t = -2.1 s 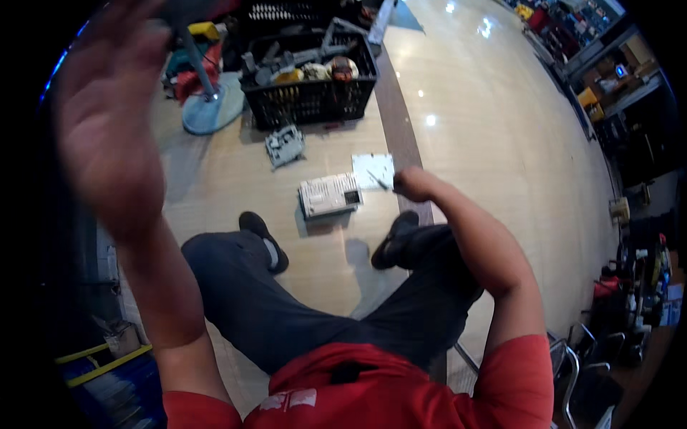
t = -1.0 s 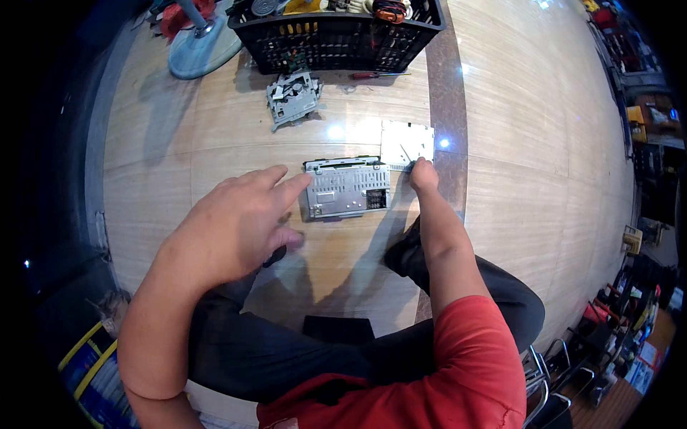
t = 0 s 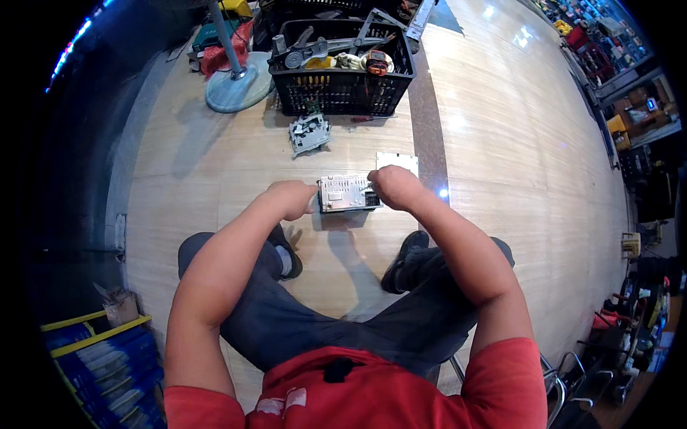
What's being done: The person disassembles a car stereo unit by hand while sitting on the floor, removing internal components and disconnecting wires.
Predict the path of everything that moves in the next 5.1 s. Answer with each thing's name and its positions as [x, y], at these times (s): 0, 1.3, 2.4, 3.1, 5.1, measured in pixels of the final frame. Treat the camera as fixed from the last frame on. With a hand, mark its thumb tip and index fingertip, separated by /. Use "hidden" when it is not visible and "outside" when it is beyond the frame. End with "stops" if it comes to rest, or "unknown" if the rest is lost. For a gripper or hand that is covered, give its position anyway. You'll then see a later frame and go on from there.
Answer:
left hand: [312, 210]/[316, 189] [303, 191]/[319, 177] [299, 192]/[322, 176] [306, 190]/[321, 181] [312, 193]/[316, 192]
right hand: [378, 184]/[379, 184] [326, 175]/[327, 172] [333, 177]/[331, 175] [332, 175]/[332, 177] [326, 180]/[325, 181]

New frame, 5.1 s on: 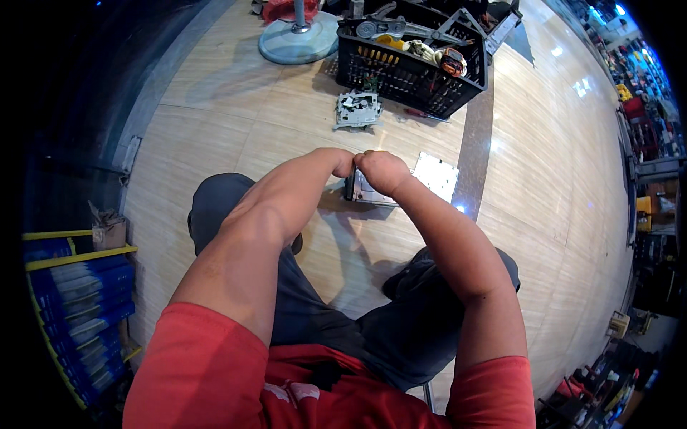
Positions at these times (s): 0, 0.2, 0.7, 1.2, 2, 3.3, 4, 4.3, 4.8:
silver metal car stereo unit: [368, 190] [367, 189] [369, 190] [369, 191] [387, 186] [384, 181] [386, 180] [387, 182] [392, 172]
left hand: [344, 173]/[348, 173] [344, 173]/[349, 173] [344, 173]/[349, 173] [344, 173]/[351, 175] [346, 165]/[352, 155] [348, 164]/[349, 164] [350, 164]/[350, 161] [350, 165]/[352, 161] [343, 160]/[354, 153]
right hand: [367, 166]/[365, 166] [366, 166]/[365, 166] [367, 166]/[365, 166] [368, 168]/[366, 169] [357, 165]/[356, 158] [367, 165]/[366, 159] [366, 165]/[367, 158] [363, 165]/[363, 157] [353, 155]/[354, 156]

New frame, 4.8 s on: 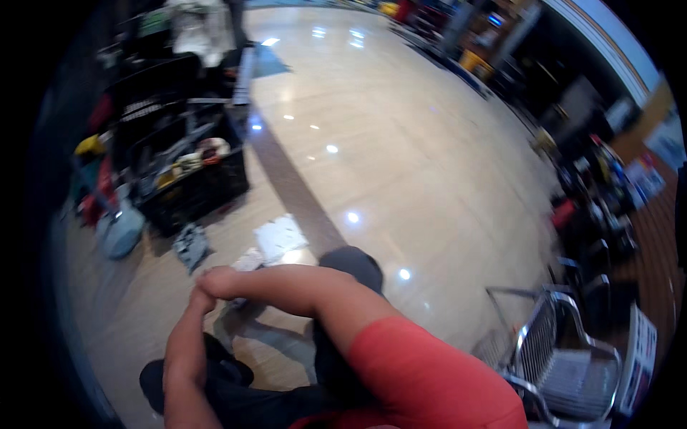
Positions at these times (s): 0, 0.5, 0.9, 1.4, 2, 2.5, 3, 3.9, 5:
silver metal car stereo unit: [247, 266] [238, 266] [238, 264] [242, 266] [243, 266] [242, 266] [241, 266] [244, 266] [247, 287]
left hand: [211, 291]/[213, 279] [204, 289]/[202, 277] [201, 284]/[200, 274] [209, 291]/[206, 275] [211, 290]/[207, 271] [205, 292]/[204, 279] [207, 289]/[206, 277] [207, 288]/[204, 275] [218, 292]/[220, 290]
right hand: [204, 287]/[207, 286] [205, 291]/[202, 285] [201, 289]/[200, 285] [208, 292]/[205, 285] [208, 291]/[203, 285] [205, 292]/[205, 288] [204, 290]/[202, 284] [203, 287]/[202, 283] [221, 281]/[216, 278]

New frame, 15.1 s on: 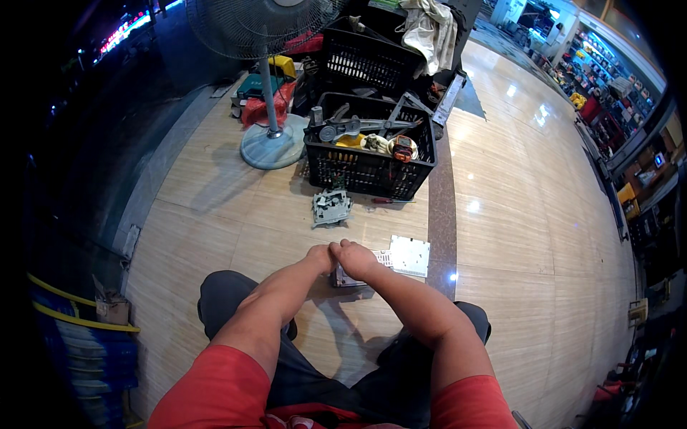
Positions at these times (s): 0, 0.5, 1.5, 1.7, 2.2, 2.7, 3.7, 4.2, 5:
green-handled screwdriver: hidden hidden hidden hidden hidden [398, 184] [378, 193] [390, 184] [401, 184]
left hand: [333, 262]/[330, 260] [333, 262]/[331, 260] [334, 259]/[333, 258] [333, 260]/[333, 259] [349, 220]/[345, 221] [376, 181]/[377, 184] [373, 198]/[379, 206] [378, 197]/[383, 206] [383, 204]/[384, 206]
right hand: [341, 257]/[337, 248] [342, 256]/[338, 249] [354, 259]/[352, 254] [364, 265]/[362, 263] [388, 240]/[390, 233] [384, 187]/[382, 185] [376, 205]/[375, 201] [380, 199]/[380, 198] [388, 196]/[387, 199]

